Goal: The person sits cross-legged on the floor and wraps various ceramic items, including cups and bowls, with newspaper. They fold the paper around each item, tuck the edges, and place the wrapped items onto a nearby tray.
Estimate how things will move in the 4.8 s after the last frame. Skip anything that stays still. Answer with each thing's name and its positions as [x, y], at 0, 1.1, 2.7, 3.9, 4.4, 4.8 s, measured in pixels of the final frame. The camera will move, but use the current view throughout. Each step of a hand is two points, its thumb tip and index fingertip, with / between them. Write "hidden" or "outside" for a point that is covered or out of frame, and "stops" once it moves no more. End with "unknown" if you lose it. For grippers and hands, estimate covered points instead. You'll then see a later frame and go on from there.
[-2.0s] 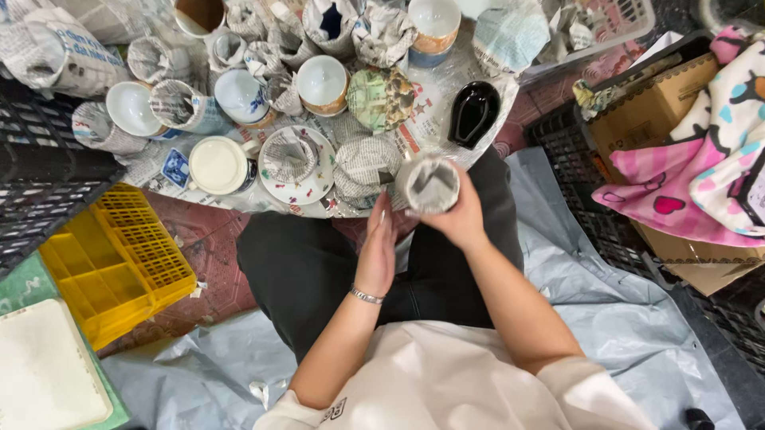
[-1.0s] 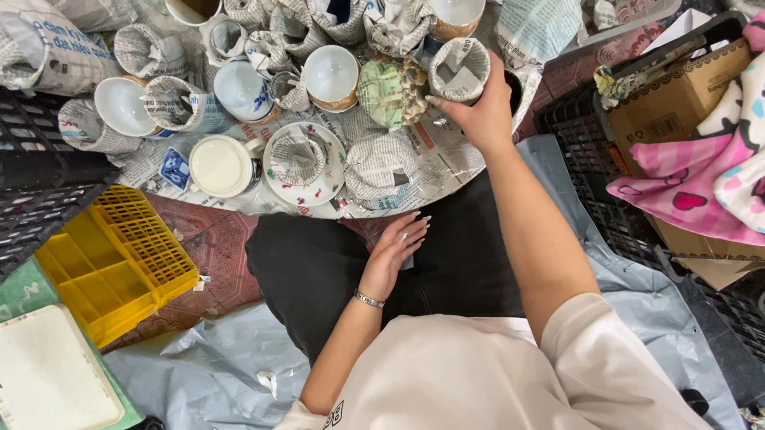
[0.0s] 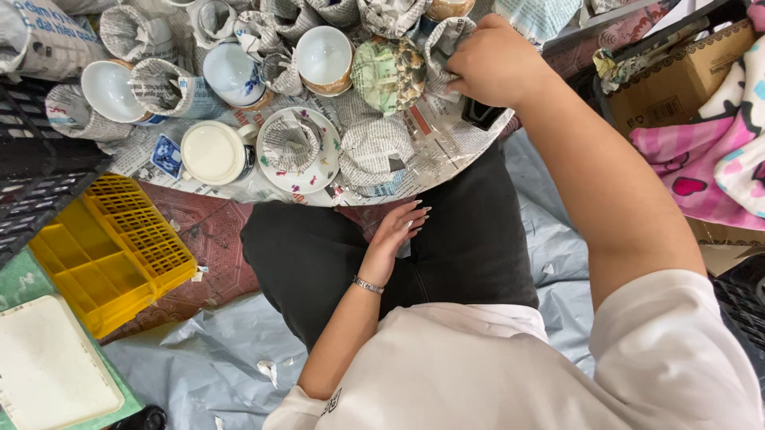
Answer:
newspaper-wrapped cup: [447, 50] [449, 53] [478, 50] stops
left hand: [404, 227]/[414, 204] [409, 227]/[417, 206] [432, 235]/[437, 214] [269, 202]/[258, 194] [411, 199]/[411, 151] [402, 202]/[414, 157]
right hand: [454, 92]/[461, 74] [467, 87]/[457, 54] unknown

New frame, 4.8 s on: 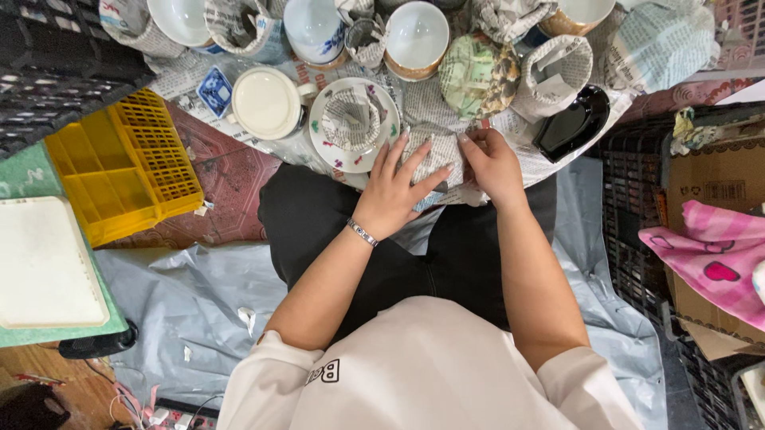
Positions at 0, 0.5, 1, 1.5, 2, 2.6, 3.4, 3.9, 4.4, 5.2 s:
left hand: [418, 206]/[448, 170] [429, 205]/[447, 168] [436, 205]/[445, 169] [433, 206]/[445, 171] [433, 206]/[443, 173] [438, 204]/[447, 169] [288, 164]/[259, 124] unknown
right hand: [462, 140]/[465, 143] [460, 127]/[483, 120] [448, 114]/[466, 99] [461, 101]/[474, 93] [437, 111]/[459, 94] [470, 143]/[478, 128] [414, 210]/[413, 173] [416, 212]/[417, 179] [415, 221]/[414, 196] [423, 238]/[425, 209]

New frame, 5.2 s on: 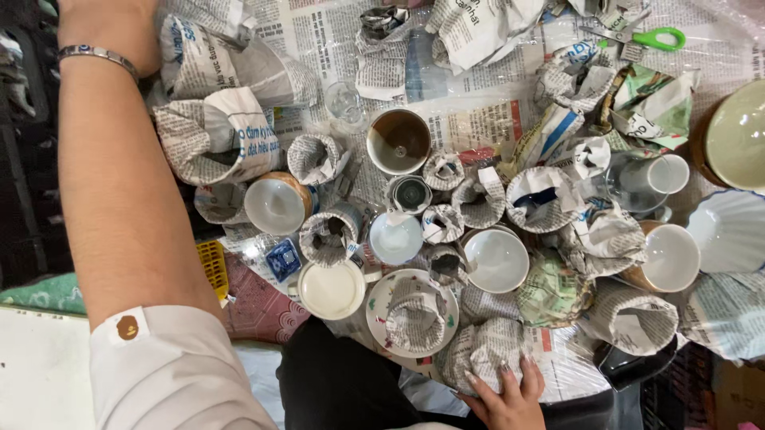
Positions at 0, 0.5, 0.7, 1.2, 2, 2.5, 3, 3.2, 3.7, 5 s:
newspaper sheet with blue headlines: [209, 17] [210, 17] [201, 13] outside [503, 364] [492, 419] [486, 428] outside outside outside
left hand: [137, 33]/[151, 15] [138, 25]/[171, 1] [140, 27]/[167, 16] outside outside outside outside outside outside outside
right hand: [463, 397]/[473, 375] [463, 395]/[472, 376] [463, 394]/[472, 377] [458, 395]/[465, 374] outside/[483, 414] outside outside/[494, 415] outside/[531, 413] outside outside/[403, 397]

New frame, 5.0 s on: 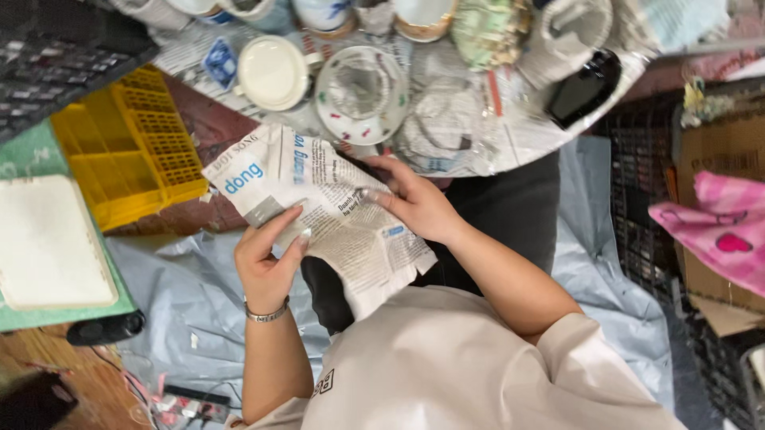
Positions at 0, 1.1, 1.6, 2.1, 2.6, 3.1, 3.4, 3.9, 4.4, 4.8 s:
newspaper sheet with blue headlines: [323, 215] [319, 210] [320, 200] [305, 174] [323, 198] [352, 226] [353, 244] [345, 246] [343, 242] [342, 235]
small clear glass vase: hidden hidden hidden hidden [375, 200] [394, 218] [378, 251] [387, 242] hidden hidden
left hand: [311, 235]/[299, 205] [359, 229]/[351, 211] [357, 234]/[360, 223] [381, 254]/[357, 206] [388, 270]/[380, 231] [361, 293]/[361, 286] [361, 309]/[352, 305] [356, 287]/[355, 277] [359, 284]/[345, 272] [371, 280]/[363, 266]

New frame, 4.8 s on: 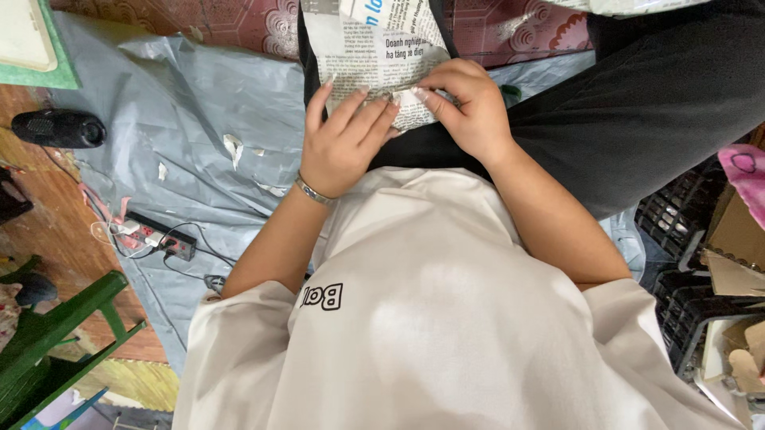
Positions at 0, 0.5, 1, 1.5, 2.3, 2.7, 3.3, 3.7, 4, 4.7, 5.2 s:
newspaper sheet with blue headlines: [377, 57] [389, 49] [380, 42] [364, 53] [367, 58] [364, 59] [355, 49] [367, 51] [356, 49] [365, 45] [374, 62]
left hand: [396, 129]/[393, 105] [393, 98]/[397, 85] [387, 91]/[388, 84] [390, 127]/[388, 105] [385, 119]/[386, 102] [379, 99]/[374, 87] [379, 103]/[385, 64] [388, 134]/[366, 107] [373, 107]/[360, 85] [377, 98]/[359, 70] [368, 120]/[369, 100]
right hand: [423, 97]/[424, 86] [414, 135]/[418, 107] [419, 127]/[423, 87] [423, 137]/[416, 102] [424, 130]/[431, 91] [419, 125]/[424, 81] [416, 120]/[427, 65] [422, 104]/[436, 68] [426, 75]/[433, 51] [416, 98]/[417, 59] [453, 65]/[468, 39]

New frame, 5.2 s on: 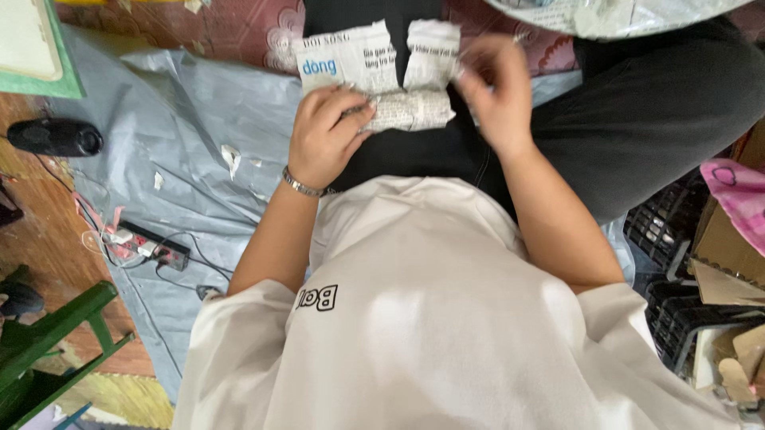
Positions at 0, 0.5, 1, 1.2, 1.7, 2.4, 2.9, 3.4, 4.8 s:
newspaper sheet with blue headlines: [377, 78] [378, 82] [367, 86] [364, 85] [361, 73] [353, 83] [376, 72] [383, 54] [454, 152]
left hand: [370, 132]/[371, 113] [373, 131]/[376, 118] [373, 129]/[372, 117] [373, 131]/[371, 112] [379, 96]/[361, 81] [289, 73]/[285, 68] [371, 98]/[370, 71] [367, 35]/outside [457, 195]/[463, 159]
right hand: [451, 82]/[464, 59] [436, 69]/[450, 70] [431, 134]/[418, 103] [426, 158]/[410, 115] [424, 121]/[407, 88] [419, 113]/[398, 74] [413, 96]/[402, 59] [404, 81]/[405, 41] [490, 184]/[487, 131]

